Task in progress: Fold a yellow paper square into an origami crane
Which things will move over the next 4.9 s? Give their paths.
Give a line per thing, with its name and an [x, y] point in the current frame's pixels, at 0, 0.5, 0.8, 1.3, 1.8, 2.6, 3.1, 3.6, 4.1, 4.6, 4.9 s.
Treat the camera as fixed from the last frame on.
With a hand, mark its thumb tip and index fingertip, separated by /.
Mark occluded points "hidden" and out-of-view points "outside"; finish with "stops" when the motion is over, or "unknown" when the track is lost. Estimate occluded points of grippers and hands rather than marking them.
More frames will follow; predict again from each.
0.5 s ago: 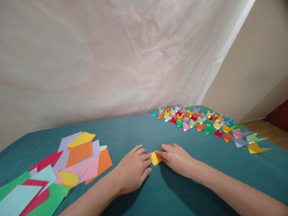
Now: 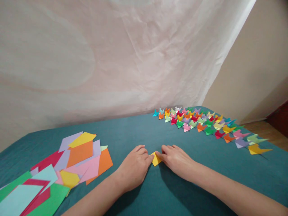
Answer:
left hand: [150, 163]/[156, 160] [152, 165]/[158, 159] [152, 166]/[157, 159] [152, 165]/[156, 159] [153, 165]/[157, 159] [153, 165]/[157, 159] [152, 165]/[158, 160] [151, 173]/[158, 167] [157, 169]/[156, 161] [153, 161]/[154, 161] [153, 162]/[155, 162]
right hand: [162, 157]/[158, 155] [162, 158]/[159, 156] [166, 159]/[160, 156] [174, 165]/[164, 164] [164, 159]/[161, 161] [167, 163]/[160, 169] [168, 159]/[162, 162] [165, 162]/[159, 159] [163, 160]/[161, 161] stops

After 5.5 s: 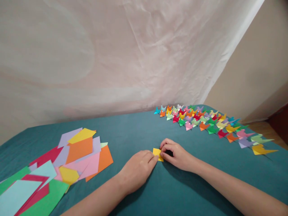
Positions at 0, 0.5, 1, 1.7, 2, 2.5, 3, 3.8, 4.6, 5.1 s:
right hand: [163, 154]/[163, 158] [163, 154]/[164, 157] [162, 154]/[164, 158] [162, 153]/[164, 157] [162, 153]/[163, 155] [163, 153]/[163, 153] [168, 149]/[162, 152] [165, 160]/[163, 162] [171, 160]/[168, 164] [166, 162]/[162, 161]

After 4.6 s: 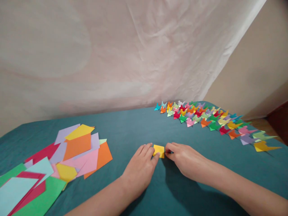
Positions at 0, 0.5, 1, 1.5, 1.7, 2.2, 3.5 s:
left hand: [154, 161]/[160, 155] [155, 162]/[160, 154] [153, 161]/[157, 155] [152, 161]/[155, 157] [153, 161]/[154, 157] [153, 157]/[161, 149] [155, 159]/[160, 153]
right hand: [171, 156]/[169, 160] [166, 159]/[162, 157] [166, 159]/[164, 159] [167, 157]/[165, 158] [168, 158]/[166, 159] [166, 155]/[163, 156] [163, 152]/[162, 150]

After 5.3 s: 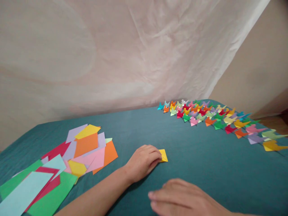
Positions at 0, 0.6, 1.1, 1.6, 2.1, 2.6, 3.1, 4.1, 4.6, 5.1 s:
left hand: [161, 160]/[163, 162] [161, 157]/[164, 153] [160, 154]/[161, 159] [159, 157]/[162, 155] [169, 183]/[166, 157] [168, 184]/[165, 157] [167, 183]/[165, 157] [169, 184]/[166, 158] stops

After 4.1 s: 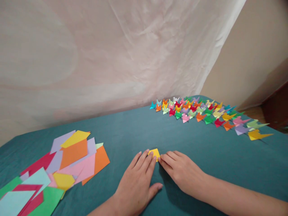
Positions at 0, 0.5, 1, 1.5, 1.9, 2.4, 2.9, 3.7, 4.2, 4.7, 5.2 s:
left hand: [163, 187]/[159, 159] [162, 187]/[159, 161] [163, 187]/[159, 160] [163, 186]/[160, 159] [163, 187]/[160, 160] [162, 188]/[161, 161] [164, 187]/[161, 161] [161, 187]/[158, 159] [159, 185]/[157, 159] [163, 185]/[155, 160] [157, 175]/[154, 161]
right hand: [165, 170]/[159, 163] [166, 162]/[160, 162] [165, 167]/[160, 164] [165, 167]/[160, 164] [165, 165]/[161, 164] [166, 166]/[160, 164] [165, 165]/[160, 163] stops

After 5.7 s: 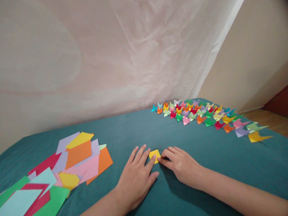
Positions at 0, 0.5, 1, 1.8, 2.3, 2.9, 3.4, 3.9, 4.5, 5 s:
small folded yellow origami paper: [155, 156] [155, 156] [155, 156] [159, 157] [160, 157] [161, 154] stops
left hand: [159, 173]/[157, 157] [153, 169]/[156, 158] [156, 162]/[155, 151] [160, 164]/[160, 158] [156, 159]/[159, 158] [158, 158]/[160, 159] [158, 160]/[158, 161] [159, 161]/[159, 162] [159, 159]/[159, 161] [158, 158]/[159, 161]
right hand: [164, 164]/[158, 162] [165, 164]/[161, 163] [165, 163]/[161, 163] [164, 162]/[166, 160] [167, 158]/[166, 160] [166, 155]/[168, 160] [165, 159]/[165, 160] [165, 155]/[166, 157] [167, 156]/[165, 157] [167, 157]/[166, 159]

